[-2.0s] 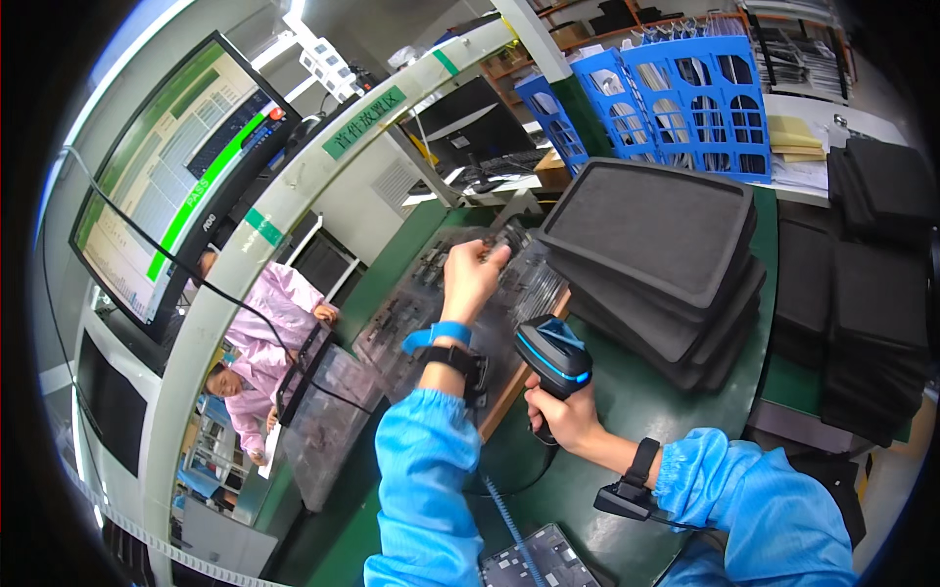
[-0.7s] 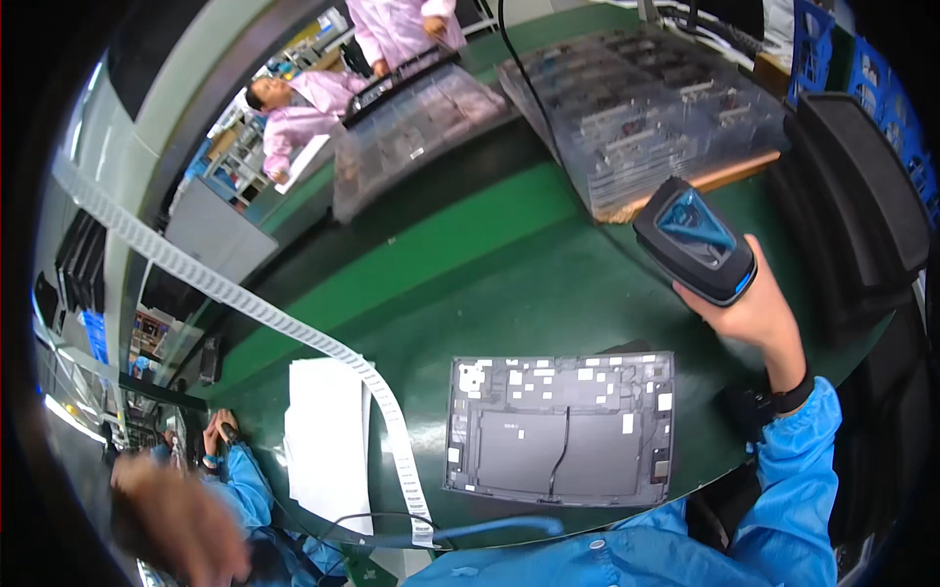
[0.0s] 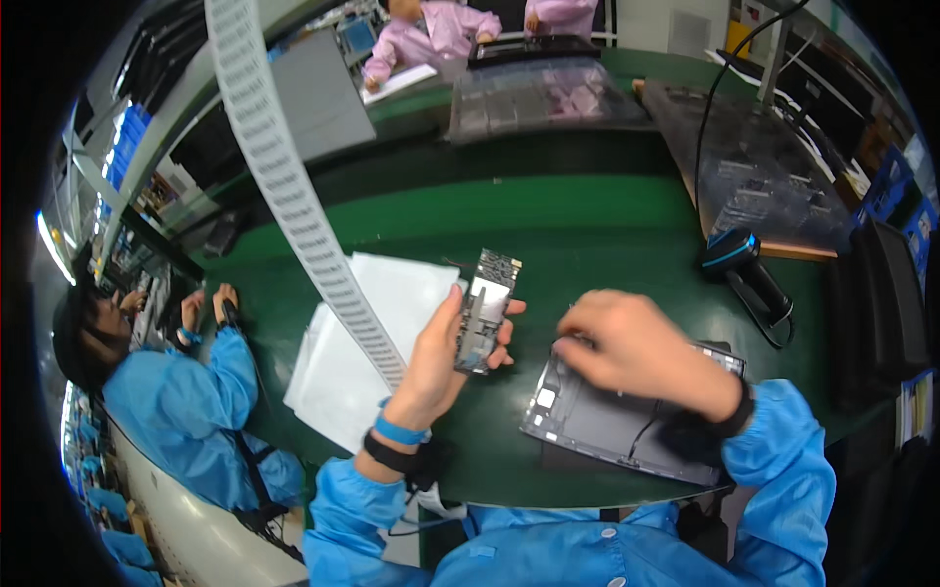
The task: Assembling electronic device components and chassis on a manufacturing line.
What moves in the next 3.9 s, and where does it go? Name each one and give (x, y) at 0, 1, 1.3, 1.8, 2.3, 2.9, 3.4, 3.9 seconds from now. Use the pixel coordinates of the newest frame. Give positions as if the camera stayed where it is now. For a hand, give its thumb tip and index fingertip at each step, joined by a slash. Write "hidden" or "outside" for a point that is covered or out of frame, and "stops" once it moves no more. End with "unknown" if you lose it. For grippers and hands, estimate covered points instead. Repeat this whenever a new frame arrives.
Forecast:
circuit board with metal shields: (486, 310) (507, 302) (506, 302) (505, 300) (506, 301) (516, 311) stops
left hand: (454, 288)/(518, 308) (484, 283)/(504, 258) (483, 285)/(508, 264) (482, 286)/(505, 266) (488, 290)/(510, 279) (490, 292)/(513, 297) (498, 300)/(517, 308) (495, 294)/(515, 305)
right hand: (576, 346)/(584, 335) (554, 341)/(549, 340) (551, 340)/(545, 333) (550, 339)/(544, 331) (550, 338)/(546, 335) (543, 346)/(542, 333) (542, 359)/(543, 351) (538, 362)/(538, 353)

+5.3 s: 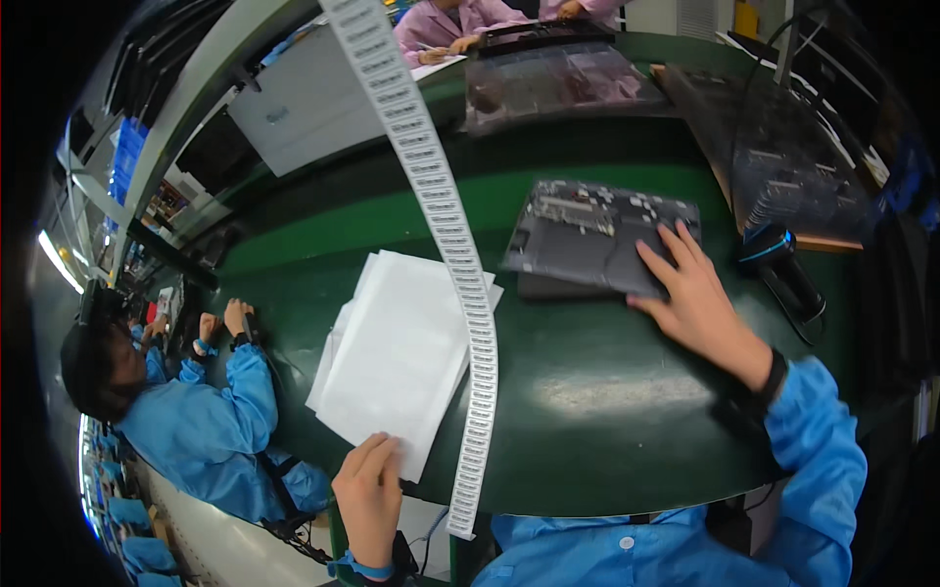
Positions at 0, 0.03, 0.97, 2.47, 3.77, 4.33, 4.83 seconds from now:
circuit board with metal shields: (573, 214) (565, 199) (521, 141) (521, 141) hidden hidden hidden
grey tablet chassis: (602, 239) (593, 224) (548, 157) (548, 157) (548, 157) hidden hidden
black foam tray: (576, 285) (568, 270) (536, 188) (536, 188) hidden hidden hidden
black foam tray: hidden hidden (922, 292) hidden (915, 277) (830, 249) (614, 404)
long strip of barcode labels: (438, 205) (438, 205) (438, 205) (565, 330) (379, 76) stops
white protective sheet: (397, 360) (397, 358) hidden (412, 517) hidden hidden hidden
small barcode sticker: hidden hidden hidden (538, 505) (932, 297) hidden (739, 291)
left hand: (418, 471)/(393, 441) (414, 466)/(395, 441) (342, 509)/(336, 502) (538, 510)/(530, 506) (404, 448)/(391, 440) (416, 456)/(399, 423) (348, 438)/(333, 430)
right hand: (638, 305)/(647, 248) (629, 285)/(637, 231) (466, 373)/(472, 375) (555, 504)/(551, 491) (911, 334)/(923, 332) unknown

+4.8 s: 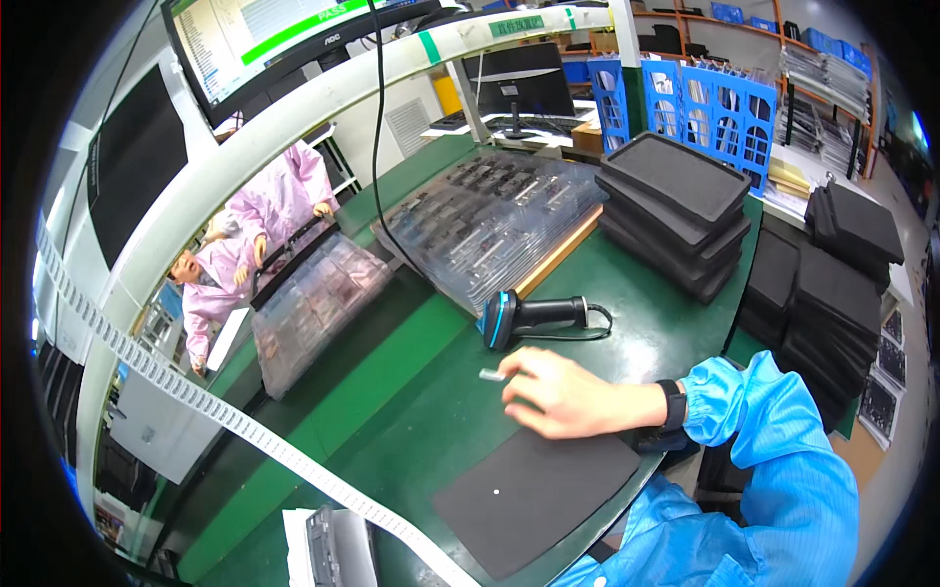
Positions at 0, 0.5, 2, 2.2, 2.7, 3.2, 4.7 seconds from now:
black and blue barcode scanner: (526, 317) (526, 317) (526, 317) (519, 310) (610, 421) (563, 435) (537, 311)
grey tablet chassis: (341, 550) outside (494, 494) (496, 494) (488, 490) (480, 485) (486, 480)
small barcode sticker: (492, 376) (462, 459) (513, 484) (517, 484) (513, 484) hidden hidden
left hand: outside outside (419, 498)/(414, 484) (418, 500)/(413, 488) (411, 496)/(408, 484) (419, 512)/(413, 492) (520, 300)/(503, 311)
right hand: (512, 413)/(513, 400) (474, 463)/(455, 450) (541, 303)/(544, 281) (531, 317)/(532, 300) (639, 443)/(625, 423) (591, 454)/(600, 430) (521, 321)/(523, 327)

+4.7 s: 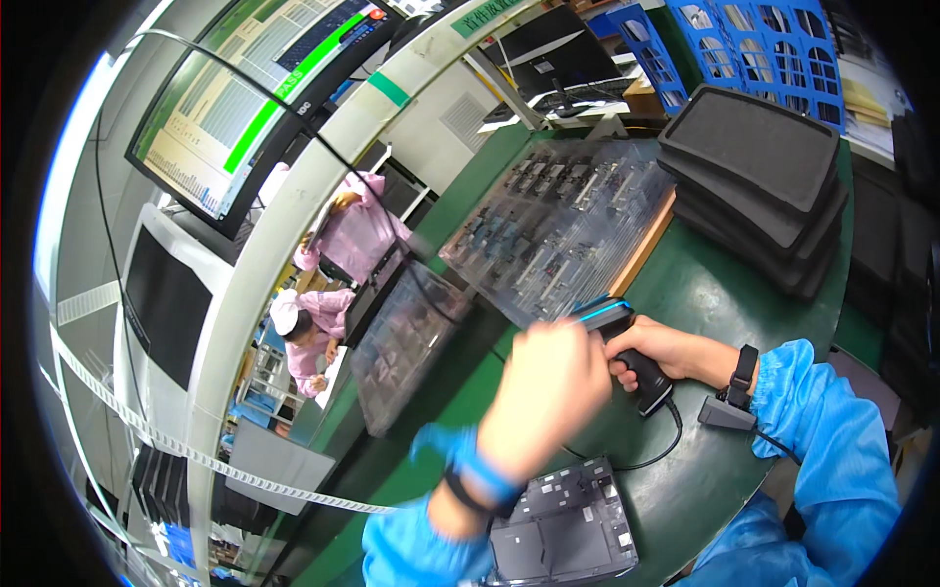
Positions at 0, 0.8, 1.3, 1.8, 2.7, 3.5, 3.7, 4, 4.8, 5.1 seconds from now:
black and blue barcode scanner: (617, 340) (593, 365) (588, 364) (613, 352) (524, 507) (627, 335) (612, 376) stops
circuit board with metal shields: hidden hidden hidden (566, 145) (431, 491) (441, 543) (434, 542) (453, 527) (449, 544) (430, 546)
left hand: (590, 345)/(573, 358) (476, 229)/(467, 223) (459, 233)/(454, 226) (559, 174)/(552, 153) (435, 498)/(428, 495) (415, 533)/(446, 509) (420, 527)/(441, 510) (460, 530)/(470, 529) (411, 534)/(462, 530) (417, 537)/(449, 522)
right hand: (600, 355)/(603, 360) (584, 376)/(596, 382) (581, 378)/(594, 384) (599, 374)/(607, 370) (559, 522)/(517, 504) (637, 338)/(667, 323) (633, 332)/(657, 316) (494, 516)/(512, 508) (474, 545)/(467, 540) (468, 545)/(467, 546)

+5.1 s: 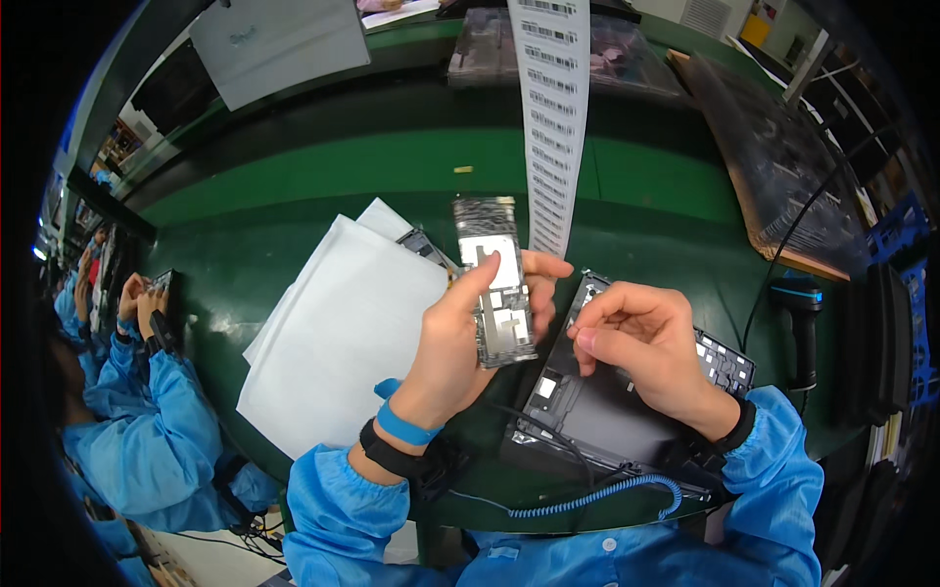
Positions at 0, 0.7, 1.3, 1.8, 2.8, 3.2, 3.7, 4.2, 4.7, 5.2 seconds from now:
black foam tray: (551, 462) (551, 462) (551, 462) (551, 462) (551, 462) (551, 462) (551, 462) (551, 462) (665, 441) (653, 411)
grey tablet chassis: (627, 396) (627, 396) (627, 396) (627, 396) (627, 396) (627, 396) (627, 396) (633, 380) (653, 327) (644, 305)
circuit board with metal shields: (495, 280) (508, 263) (505, 257) (511, 264) (513, 269) (516, 285) (713, 355) (645, 251) stops
long strip of barcode labels: (552, 125) (552, 125) (552, 125) (552, 125) (552, 125) (552, 125) (552, 125) (552, 125) (552, 125) (469, 269)
left hand: (499, 251)/(566, 270) (501, 243)/(550, 231) (497, 249)/(540, 229) (514, 267)/(536, 239) (520, 265)/(558, 268) (548, 262)/(583, 267) (669, 355)/(697, 298) (526, 424)/(482, 419) (565, 430)/(524, 417) (457, 570)/(426, 580)
right hand: (583, 330)/(576, 331) (590, 339)/(582, 334) (596, 328)/(590, 319) (596, 324)/(590, 318) (585, 333)/(581, 325) (605, 322)/(600, 324) (738, 360)/(743, 354) (726, 408)/(741, 373) (736, 333)/(731, 302) (725, 298)/(713, 287)

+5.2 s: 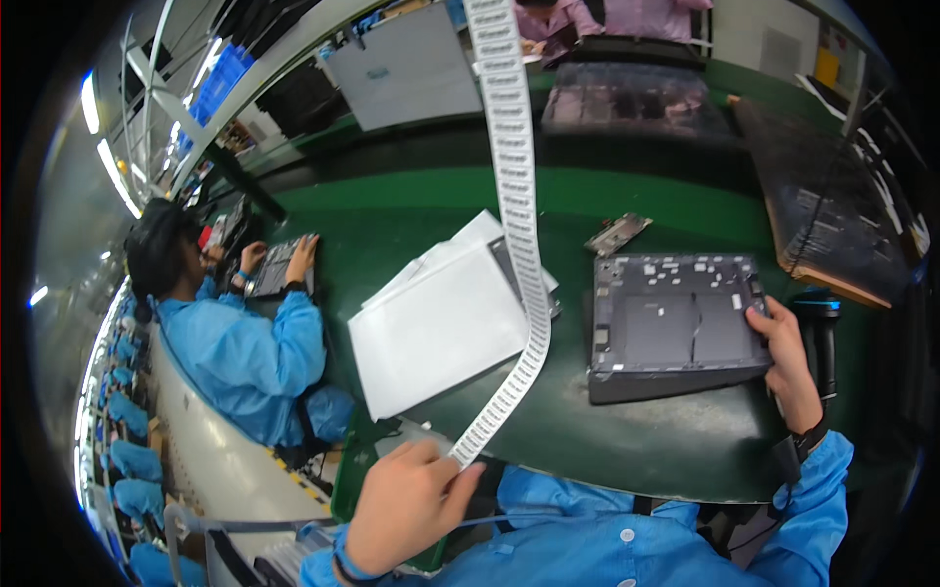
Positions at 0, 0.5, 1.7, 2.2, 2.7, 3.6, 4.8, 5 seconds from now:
black foam tray: (668, 387) (681, 381) (695, 215) (674, 196) (527, 202) stops
grey tablet chassis: (680, 313) (676, 313) (702, 182) (671, 168) (627, 183) stops
long strip of barcode labels: (519, 220) (509, 193) (509, 193) (511, 198) (549, 295) (554, 305) (560, 190) (557, 174)
small barcode sticker: hidden hidden hidden hidden hidden hidden (562, 431) (568, 410)
left hand: (481, 478)/(453, 482) (624, 373)/(618, 354) (563, 462)/(554, 454) (475, 468)/(461, 461) (524, 463)/(529, 448) (547, 448)/(532, 418) (573, 441)/(567, 427) (570, 444)/(560, 417)
right hand: (749, 309)/(741, 300) (741, 310)/(735, 296) (767, 213)/(752, 212) (716, 158)/(726, 158) (708, 428)/(670, 416) (639, 424)/(629, 398) (579, 433)/(565, 421) (591, 418)/(578, 409)

